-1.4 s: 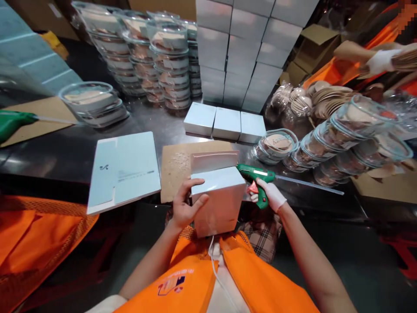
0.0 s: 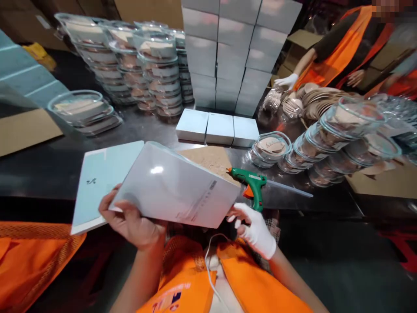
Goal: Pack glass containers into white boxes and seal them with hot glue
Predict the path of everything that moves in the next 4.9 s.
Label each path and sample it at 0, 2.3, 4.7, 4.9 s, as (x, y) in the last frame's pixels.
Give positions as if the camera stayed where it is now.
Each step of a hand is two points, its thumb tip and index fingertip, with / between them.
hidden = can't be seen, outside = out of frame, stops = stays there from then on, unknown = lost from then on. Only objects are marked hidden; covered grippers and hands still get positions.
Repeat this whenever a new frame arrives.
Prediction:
green hot glue gun: (251, 182) (251, 182) (272, 199) (279, 183)
white cardboard box: (177, 186) (227, 193) (223, 209) (220, 210)
round lidded glass container: (272, 147) (221, 200) hidden hidden
left hand: (131, 198)/(128, 194) (197, 219)/(206, 193) (218, 210)/(212, 201) (212, 207)/(205, 199)
right hand: (237, 219)/(231, 209) (251, 221)/(252, 184) (257, 217)/(258, 213) (268, 194)/(261, 192)

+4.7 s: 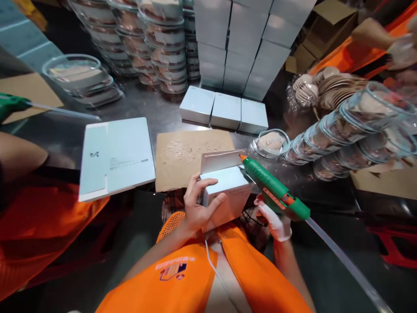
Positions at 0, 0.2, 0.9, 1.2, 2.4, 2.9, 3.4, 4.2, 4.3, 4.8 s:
green hot glue gun: (275, 189) (285, 174) (266, 169) (258, 167) stops
white cardboard box: (225, 193) (222, 194) (228, 196) (221, 205) hidden (199, 94) stops
white cardboard box: (117, 157) (117, 157) (117, 157) (117, 157) (117, 157) (117, 157) (110, 149) (190, 223) (190, 220) (231, 193)
left hand: (221, 194)/(215, 184) (215, 190)/(208, 182) (218, 192)/(211, 182) (207, 186)/(201, 172) unknown
right hand: (258, 204)/(259, 200) (272, 184)/(264, 181) (241, 167)/(238, 162) (247, 200)/(233, 180) (286, 210)/(283, 200) (268, 200)/(263, 202) (256, 193)/(252, 185) unknown

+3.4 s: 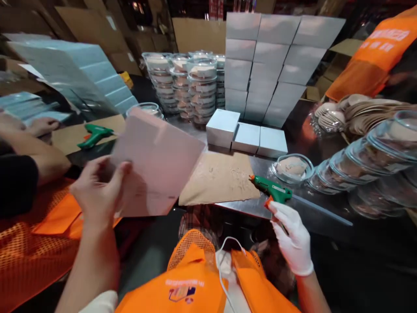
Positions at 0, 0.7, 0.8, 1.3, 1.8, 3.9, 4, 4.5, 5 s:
green hot glue gun: (274, 190) (274, 190) (274, 190) (274, 190) (274, 190) (290, 210) (299, 210) (276, 192) (266, 181)
white cardboard box: (155, 165) (204, 242) (204, 237) (245, 213) (238, 212) (238, 206) (236, 205) (235, 207) (235, 219)
left hand: (135, 164)/(122, 158) (199, 259)/(202, 222) (187, 249)/(191, 221) (223, 257)/(216, 211) (217, 234)/(203, 204) (230, 210)/(226, 199) (227, 208)/(222, 197) (224, 202)/(222, 193) (219, 203)/(209, 186)

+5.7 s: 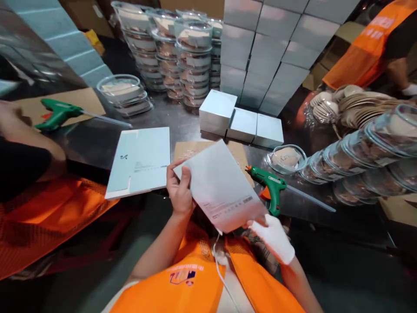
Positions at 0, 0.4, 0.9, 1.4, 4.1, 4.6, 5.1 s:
green hot glue gun: (269, 182) (269, 182) (269, 182) hidden hidden (282, 196) (270, 189)
white cardboard box: (220, 186) (243, 193) (224, 174) (250, 200) (236, 209) (233, 205) (222, 208)
round lidded glass container: (286, 160) (286, 160) (302, 157) hidden hidden hidden hidden
left hand: (185, 169)/(183, 164) (223, 207)/(226, 172) (205, 214)/(189, 172) (217, 221)/(224, 179) (235, 201)/(232, 193) (227, 197)/(223, 191) (211, 197)/(207, 190)
right hand: (248, 225)/(248, 223) (289, 207)/(272, 202) (313, 162)/(309, 164) unknown

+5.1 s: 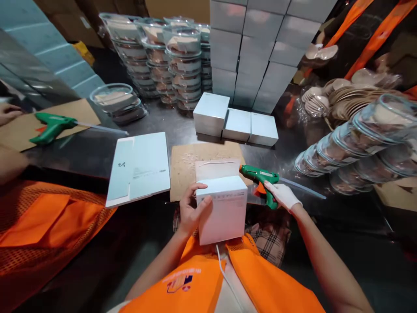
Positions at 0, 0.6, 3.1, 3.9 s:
green hot glue gun: (267, 184) (256, 179) stops
white cardboard box: (221, 205) (233, 218) (253, 134) hidden
left hand: (210, 196)/(206, 190) (216, 195)/(210, 179) (331, 289)/(324, 260) outside

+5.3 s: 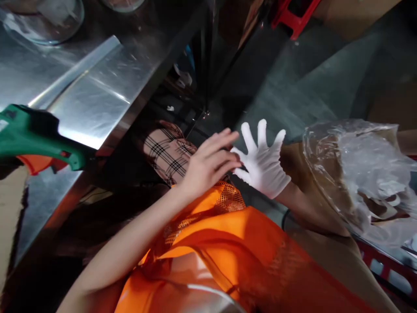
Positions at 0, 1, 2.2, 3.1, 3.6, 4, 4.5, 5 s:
left hand: (239, 160)/(235, 160) (223, 144)/(219, 141) (212, 145)/(214, 146) (216, 153)/(213, 134) (176, 185)/(176, 171) (175, 234)/(179, 222) (166, 251)/(178, 243) (171, 246)/(176, 247)
right hand: (232, 169)/(224, 144) (244, 156)/(238, 153) (236, 148)/(226, 151) (216, 153)/(215, 157) unknown

